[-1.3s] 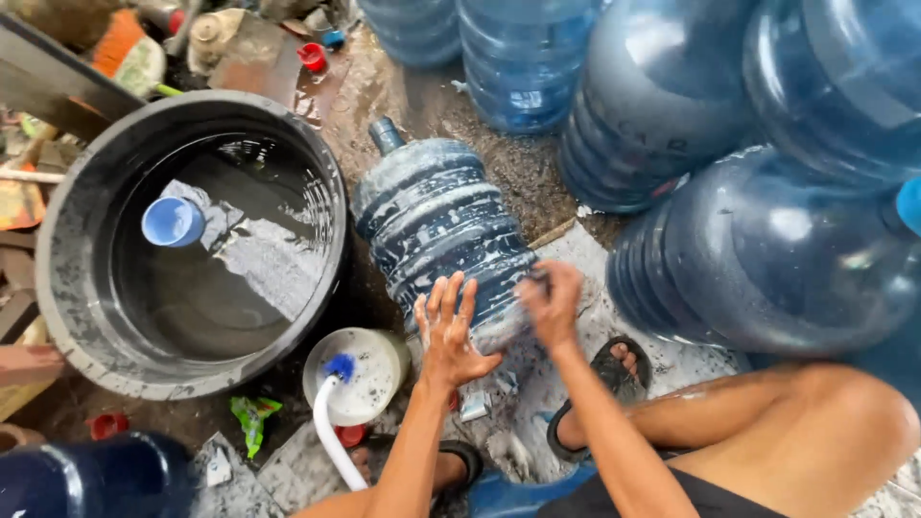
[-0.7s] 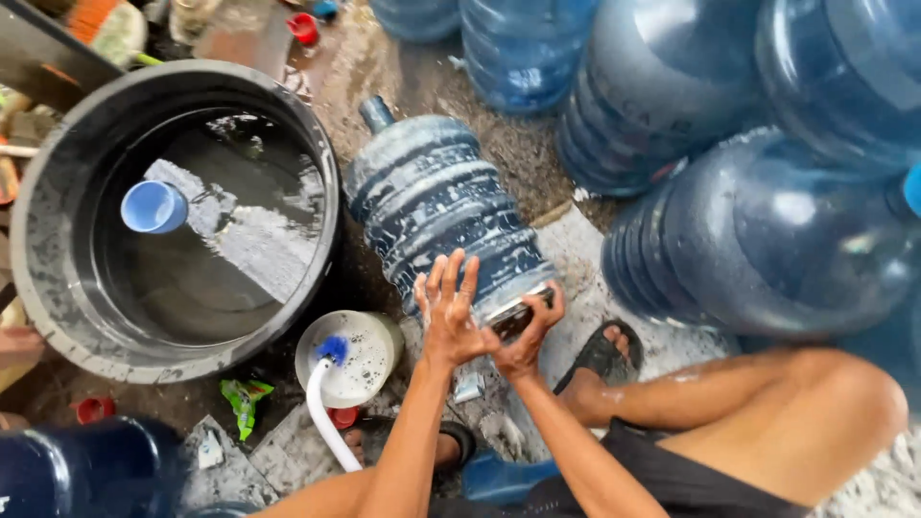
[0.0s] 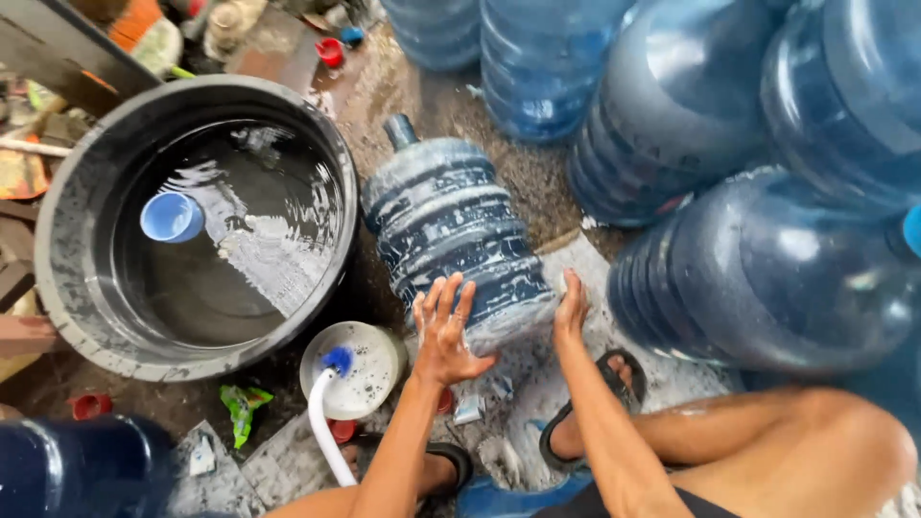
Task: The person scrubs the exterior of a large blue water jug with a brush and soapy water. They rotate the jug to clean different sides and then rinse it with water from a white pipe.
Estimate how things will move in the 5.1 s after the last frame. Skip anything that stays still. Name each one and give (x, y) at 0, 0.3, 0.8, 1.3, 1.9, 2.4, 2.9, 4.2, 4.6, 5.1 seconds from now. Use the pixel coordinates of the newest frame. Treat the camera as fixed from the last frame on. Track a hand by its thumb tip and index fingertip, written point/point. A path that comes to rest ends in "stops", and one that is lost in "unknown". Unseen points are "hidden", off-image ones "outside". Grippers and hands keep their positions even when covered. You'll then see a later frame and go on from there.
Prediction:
soapy blue water jug: (456, 245) (449, 243) (449, 239) (450, 237) (485, 221) (492, 301) (515, 311) (465, 249) (459, 212) (453, 237)
hand scrub brush: hidden hidden hidden hidden (578, 248) (623, 274) (655, 238) (468, 300) (486, 255) (532, 222)
left hand: (496, 349)/(471, 276) (493, 350)/(452, 278) (500, 348)/(457, 275) (401, 296)/(395, 294) (435, 308)/(448, 302) (442, 340)/(397, 296) (443, 263)/(385, 221) (418, 153)/(369, 114) (399, 115)/(335, 116) (409, 125)/(352, 117)
right hand: (563, 277)/(562, 267) (522, 267)/(546, 259) (477, 298)/(514, 252) (529, 264)/(554, 250) (583, 237)/(582, 220) (654, 264)/(618, 240) (688, 213)/(646, 189) (479, 387)/(413, 276) (478, 324)/(450, 208) (515, 280)/(487, 176)

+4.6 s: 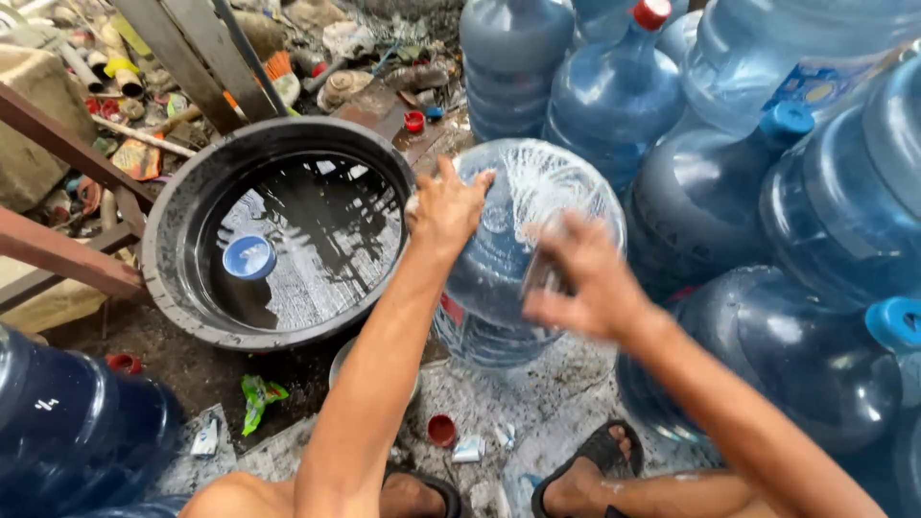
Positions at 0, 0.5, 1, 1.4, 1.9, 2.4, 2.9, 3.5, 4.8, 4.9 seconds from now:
soapy blue water jug: (518, 252) (512, 266) (509, 262) (508, 266) (509, 259) (508, 274) (520, 261) (509, 260) (496, 262) (498, 258)
hand scrub brush: (544, 270) (579, 258) (541, 282) (518, 276) (512, 238) (526, 284) (504, 275) (560, 213) (515, 205) (484, 282)
left hand: (495, 173)/(445, 167) (505, 177)/(459, 169) (481, 171)/(432, 191) (464, 182)/(415, 208) (456, 187)/(417, 223) (503, 191)/(470, 180) (477, 179)/(429, 194) (459, 188)/(415, 203) (427, 196)/(399, 213) (425, 193)/(395, 211)
right hand: (529, 319)/(524, 234) (559, 299)/(552, 221) (532, 303)/(539, 237) (499, 318)/(496, 242) (486, 285)/(491, 207) (519, 327)/(500, 247) (492, 282)/(501, 220) (523, 268)/(540, 213) (481, 254)/(499, 196) (471, 304)/(472, 227)

